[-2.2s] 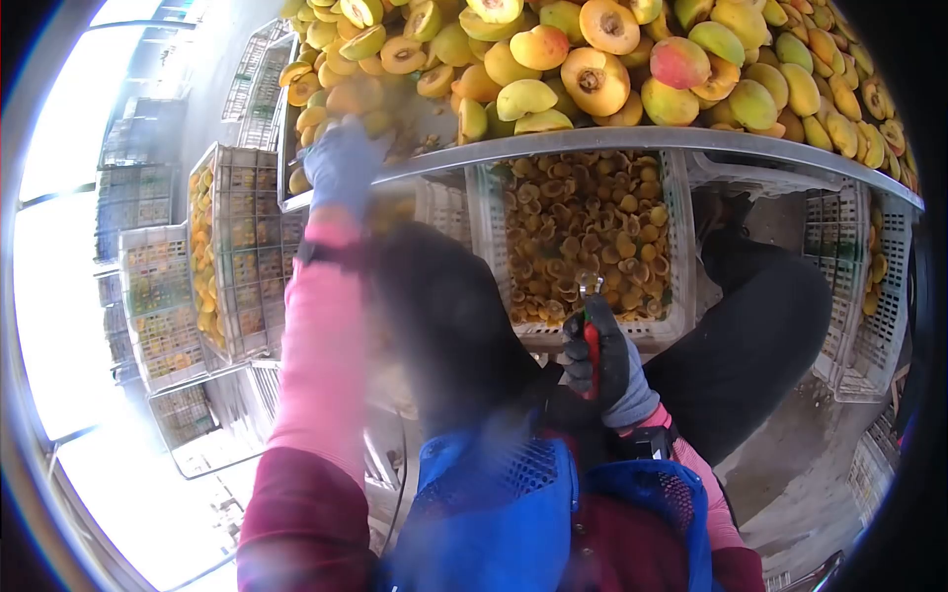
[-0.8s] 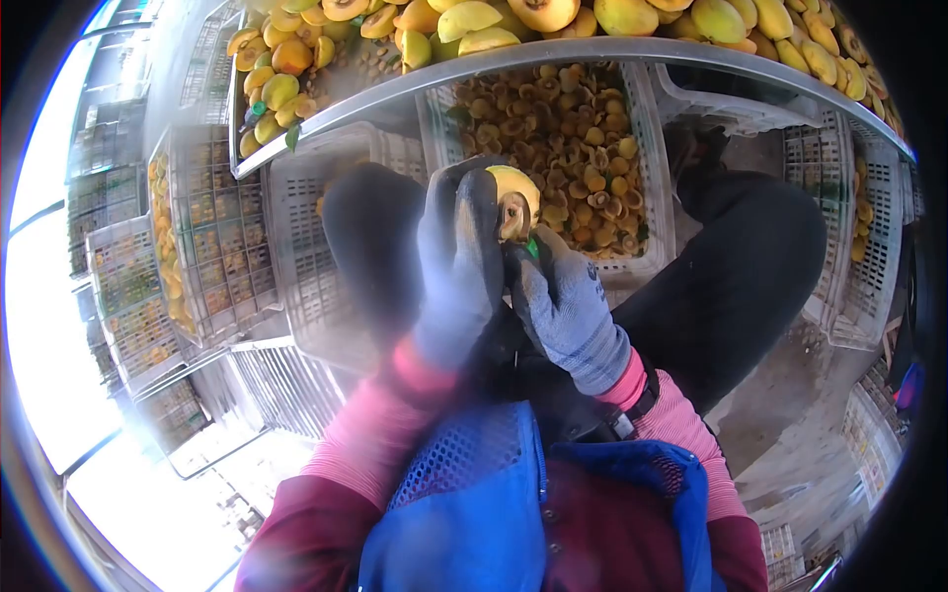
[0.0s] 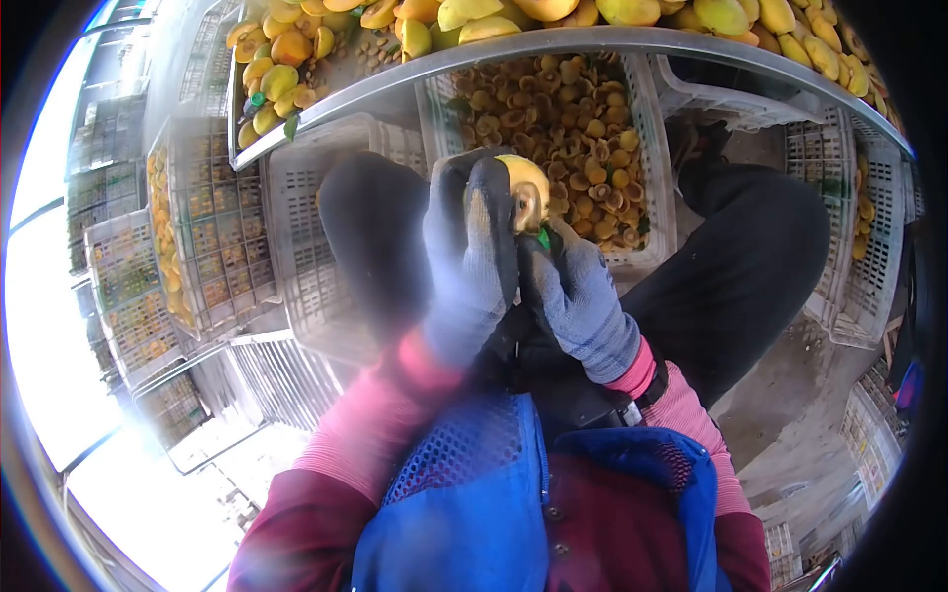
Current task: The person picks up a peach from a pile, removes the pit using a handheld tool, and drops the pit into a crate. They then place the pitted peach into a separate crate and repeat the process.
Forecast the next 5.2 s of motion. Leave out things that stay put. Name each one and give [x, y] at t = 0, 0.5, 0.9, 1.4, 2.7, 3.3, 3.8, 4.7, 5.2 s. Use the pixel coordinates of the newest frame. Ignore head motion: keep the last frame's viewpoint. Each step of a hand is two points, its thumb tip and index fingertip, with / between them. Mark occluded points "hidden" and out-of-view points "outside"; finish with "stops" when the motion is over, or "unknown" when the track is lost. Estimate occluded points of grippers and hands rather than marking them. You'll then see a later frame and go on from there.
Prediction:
red-handled pitting tool: [539, 234] [519, 239] [544, 282] [542, 245] [556, 218] [561, 222] [557, 218] [570, 185] [537, 254]
yellow peach half: [523, 189] [504, 201] [522, 219] hidden hidden hidden hidden hidden hidden
peach pit: [526, 206] [509, 225] [533, 235] hidden hidden hidden hidden hidden hidden
yellow peach half: hidden hidden hidden hidden hidden hidden hidden [520, 176] [523, 211]
peach pit: hidden hidden hidden hidden hidden hidden hidden [521, 176] [521, 224]
left hand: [490, 180]/[495, 152] [511, 193]/[513, 170] [490, 174]/[532, 186] [268, 193]/[256, 189] [311, 38]/[284, 27] [321, 69]/[276, 72] outside [485, 162]/[500, 133] [492, 180]/[516, 180]
right hand: [526, 259]/[532, 218] [521, 248]/[498, 279] [559, 243]/[552, 306] [552, 215]/[531, 258] [561, 184]/[542, 219] [567, 187]/[546, 223] [560, 181]/[544, 216] [543, 205]/[538, 190] [525, 271]/[533, 244]

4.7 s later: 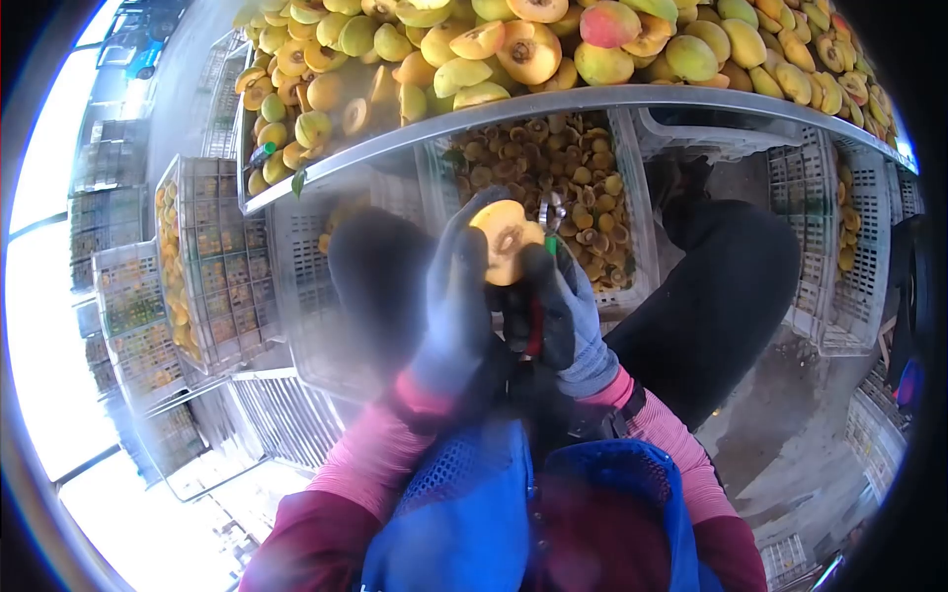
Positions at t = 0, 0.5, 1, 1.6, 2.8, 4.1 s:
red-handled pitting tool: [550, 246] [523, 305] [519, 309] [530, 311] [512, 280] [525, 296]
yellow peach half: [505, 241] [509, 270] [514, 278] [414, 271] hidden hidden
peach pit: [507, 241] [508, 282] [514, 292] [582, 284] hidden hidden
left hand: [475, 233]/[488, 201] [481, 246]/[503, 242] [499, 270]/[503, 243] [439, 272]/[387, 241] [469, 221]/[501, 217] [478, 257]/[496, 235]
right hand: [526, 265]/[522, 249] [512, 321]/[520, 297] [518, 319]/[504, 349] [543, 292]/[529, 330] [500, 307]/[503, 279] [517, 312]/[527, 280]

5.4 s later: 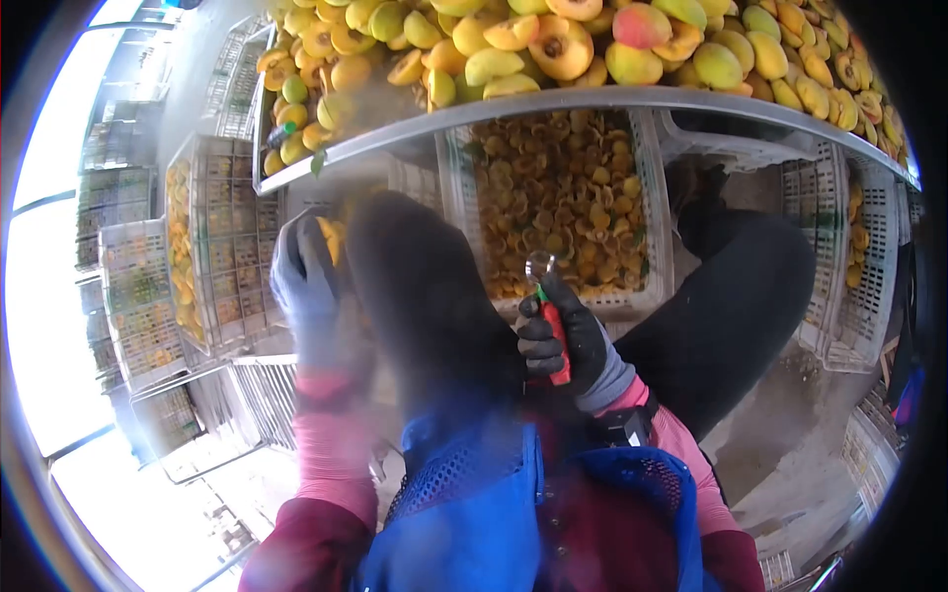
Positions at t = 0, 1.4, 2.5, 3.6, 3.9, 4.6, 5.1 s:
red-handled pitting tool: [548, 311] [562, 286] [543, 303] [541, 329] [533, 321] [542, 289] [573, 226]
yellow peach half: hidden [513, 251] [530, 283] [536, 285] [525, 279] hidden hidden
peach pit: hidden [509, 255] [528, 287] [529, 294] [516, 294] hidden hidden
orange peach half: hidden hidden hidden hidden hidden [350, 64] [491, 120]
left hand: [320, 222]/[316, 214] [483, 227]/[497, 215] [531, 291]/[537, 251] [525, 265]/[548, 260] [495, 259]/[522, 256] [352, 145]/[338, 138] [458, 158]/[483, 96]
right hand: [553, 277]/[536, 309] [546, 315]/[551, 289] [533, 328]/[524, 300] [547, 302]/[542, 346] [551, 302]/[550, 351] [543, 277]/[524, 284] [571, 218]/[549, 219]

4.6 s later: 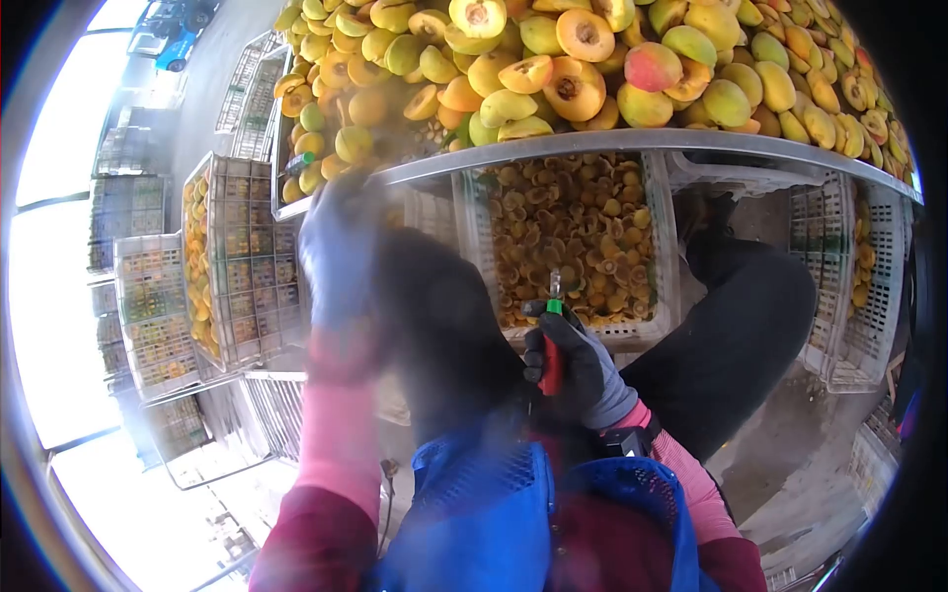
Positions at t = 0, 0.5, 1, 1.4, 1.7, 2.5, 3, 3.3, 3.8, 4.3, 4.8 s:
red-handled pitting tool: [552, 329] [583, 270] [580, 275] [580, 298] [590, 296] [553, 335] [554, 325] [570, 356] [591, 344] [562, 329] [590, 311]
orange peach half: [369, 107] [506, 174] [547, 274] [536, 284] [549, 321] [545, 312] [553, 307] [575, 317] [531, 313] hidden hidden
peach pit: hidden hidden [537, 274] [526, 286] [545, 314] [543, 316] [550, 309] [568, 321] [585, 308] hidden hidden
left hand: [372, 188]/[358, 179] [475, 206]/[499, 147] [519, 253]/[554, 254] [521, 260]/[533, 260] [537, 307]/[535, 280] [527, 318]/[511, 275] [533, 307]/[520, 265] [554, 289]/[562, 283] [526, 308]/[520, 277] [387, 193]/[352, 161] [486, 68]/[467, 21]
right hand: [553, 317]/[535, 323] [581, 264]/[560, 262] [558, 296]/[552, 280] [558, 325]/[562, 303] [570, 315]/[567, 293] [548, 362]/[557, 328] [549, 363]/[555, 324] [577, 341]/[552, 372] [600, 323]/[587, 374] [569, 307]/[546, 327] [593, 285]/[579, 307]

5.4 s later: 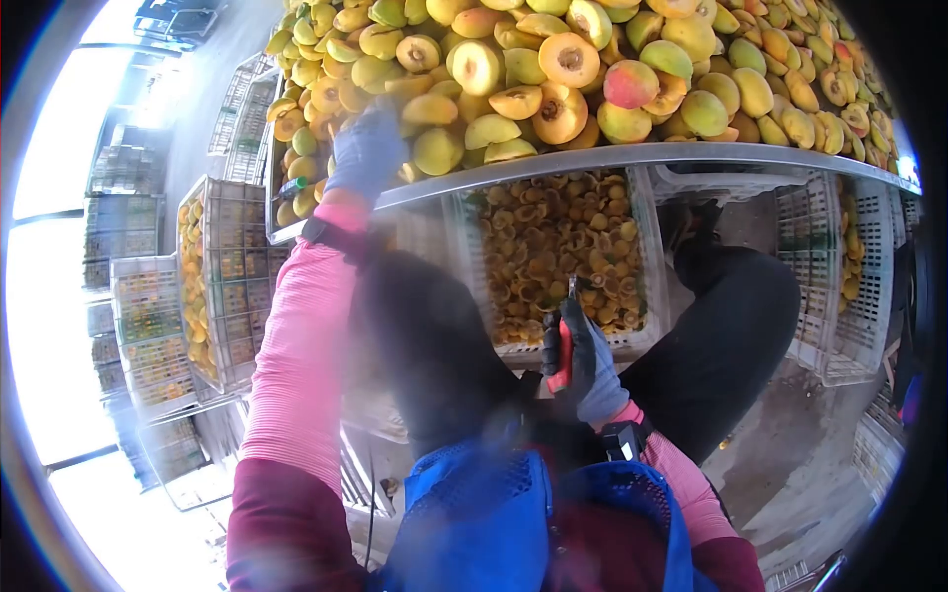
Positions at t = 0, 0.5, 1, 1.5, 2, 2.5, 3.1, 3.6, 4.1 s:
red-handled pitting tool: [566, 337] [575, 300] [577, 295] [561, 343] [559, 339] [583, 317] [558, 356] [552, 366] [577, 372]
yellow peach half: hidden [403, 175] [540, 299] [548, 312] [551, 313] [523, 317] [544, 323] [550, 321] [538, 320]
peach pit: hidden hidden hidden [545, 320] [548, 321] [525, 317] [545, 335] [550, 335] [575, 338]
left hand: [398, 139]/[384, 111] [373, 158]/[401, 178] [515, 279]/[529, 264] [531, 312]/[526, 286] [527, 320]/[530, 285] [525, 334]/[516, 293] [528, 319]/[520, 297] [537, 308]/[543, 295] [537, 315]/[534, 296]
right hand: [571, 315]/[557, 330] [562, 298]/[554, 301] [553, 310]/[550, 297] [555, 359]/[565, 347] [552, 360]/[559, 325] [560, 335]/[564, 316] [546, 376]/[553, 334] [558, 360]/[534, 376] [595, 344]/[587, 395]

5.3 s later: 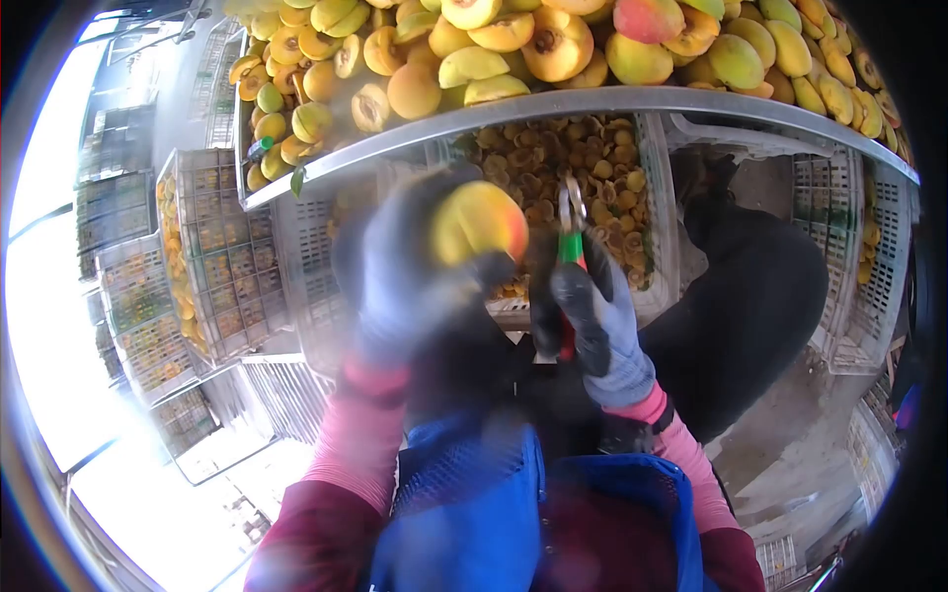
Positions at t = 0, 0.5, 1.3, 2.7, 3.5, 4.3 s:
red-handled pitting tool: [572, 249] [527, 257] [385, 133] [502, 355] [530, 300] [503, 288]
yellow peach half: [456, 228] [478, 261] [331, 246] [490, 319] hidden hidden
red-blushed peach half: [496, 222] [519, 249] [382, 116] [410, 98] stops
peach pit: hidden hidden [330, 245] [485, 325] hidden hidden
pale yellow peach half: [370, 107] [370, 107] [370, 107] [370, 107] [370, 107] [485, 260]
left hand: [508, 259]/[459, 179] [459, 253]/[474, 237] [354, 244]/[304, 217] [457, 297]/[504, 284] [356, 114]/[329, 92] [468, 263]/[454, 216]
right hand: [572, 267]/[538, 243] [490, 318]/[504, 231] [361, 160]/[387, 125] [516, 333]/[521, 391] [536, 264]/[518, 293] [494, 312]/[496, 282]

